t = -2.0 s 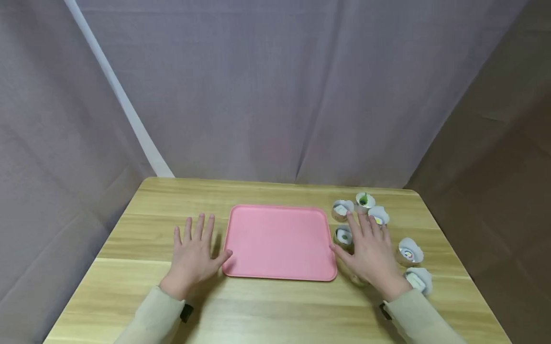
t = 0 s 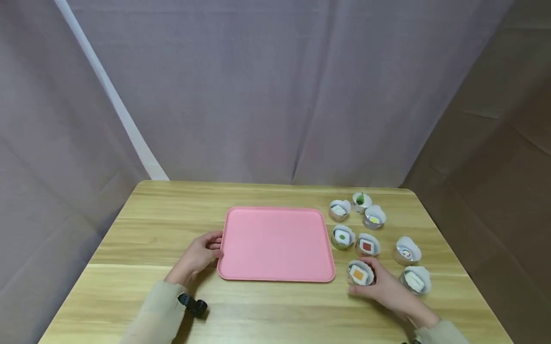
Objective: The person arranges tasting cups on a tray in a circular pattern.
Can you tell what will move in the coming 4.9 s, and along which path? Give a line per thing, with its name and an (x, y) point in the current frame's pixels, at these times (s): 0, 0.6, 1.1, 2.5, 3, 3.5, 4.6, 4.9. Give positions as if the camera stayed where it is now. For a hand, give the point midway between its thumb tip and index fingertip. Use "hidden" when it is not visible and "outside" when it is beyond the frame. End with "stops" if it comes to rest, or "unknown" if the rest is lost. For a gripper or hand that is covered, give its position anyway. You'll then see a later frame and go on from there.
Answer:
tasting cup with orange-centered sushi: (360, 274) (358, 272) (357, 267) (296, 232) (292, 233) (283, 221) (279, 213) (277, 213)
right hand: (362, 270) (359, 271) (359, 263) (301, 233) (300, 233) (292, 220) stops

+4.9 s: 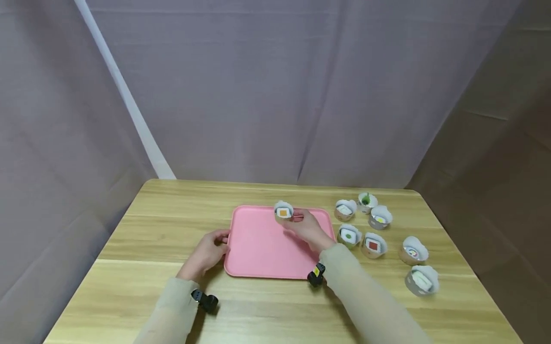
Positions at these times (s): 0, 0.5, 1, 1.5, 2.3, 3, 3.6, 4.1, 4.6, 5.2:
tasting cup with red-centered sushi: (374, 246) (374, 246) (374, 246) (374, 246) (374, 244) (373, 245) (378, 240) (360, 228) (322, 224) (305, 225)
right hand: (294, 217) (329, 219) (365, 226) (378, 229) (378, 240) (377, 244) (375, 238) (362, 225) (327, 223) (311, 223)

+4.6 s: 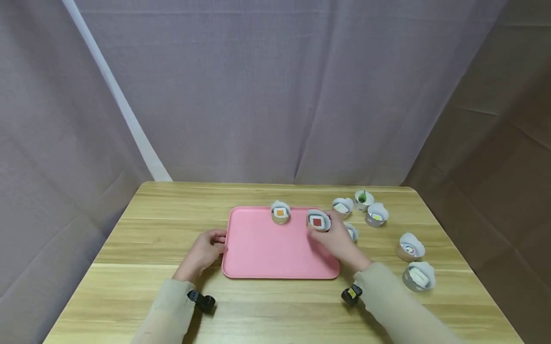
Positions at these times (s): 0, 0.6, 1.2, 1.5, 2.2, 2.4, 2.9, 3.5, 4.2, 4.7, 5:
tasting cup with red-centered sushi: (319, 223) (302, 224) stops
right hand: (323, 222) (308, 222) (302, 226) (303, 225) (303, 225) (306, 225) (337, 220) (355, 226) stops

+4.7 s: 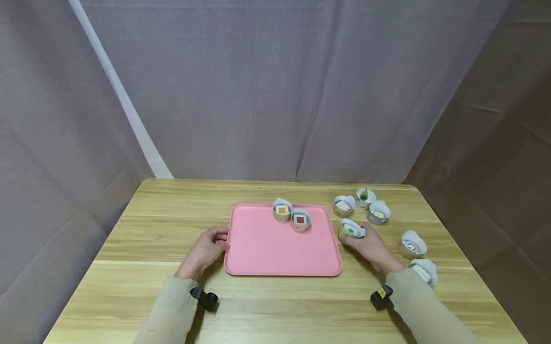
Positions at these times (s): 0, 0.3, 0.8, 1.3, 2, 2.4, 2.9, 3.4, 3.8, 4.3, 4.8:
tasting cup with green-centered sushi: (351, 230) (352, 227) (330, 234) (317, 239) (314, 239) stops
right hand: (355, 230) (356, 228) (335, 234) (324, 239) (321, 239) stops

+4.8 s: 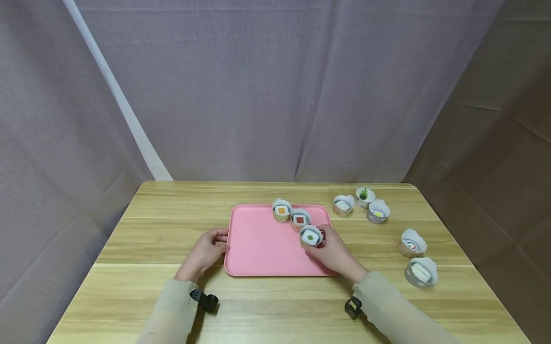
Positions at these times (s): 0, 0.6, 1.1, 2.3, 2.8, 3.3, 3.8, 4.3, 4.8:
tasting cup with white sushi: (421, 272) (421, 272) (421, 272) (421, 272) (419, 272) (398, 260) (335, 252) (314, 256) (307, 256)
right hand: (318, 238) (323, 237) (361, 239) (426, 266) (423, 269) (402, 258) (343, 250) (321, 254) (317, 259)

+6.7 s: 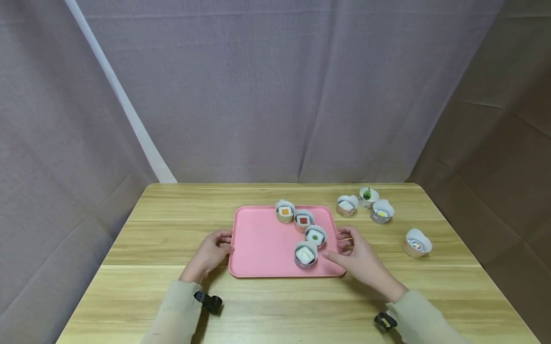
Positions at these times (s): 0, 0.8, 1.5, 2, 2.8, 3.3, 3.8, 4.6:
tasting cup with round patterned sushi: (418, 244) (418, 244) (418, 244) (418, 244) (417, 240) (408, 234) (350, 229) (282, 256)
right hand: (339, 240) (369, 234) (395, 226) (418, 226) (422, 236) (410, 231) (354, 225) (286, 249)

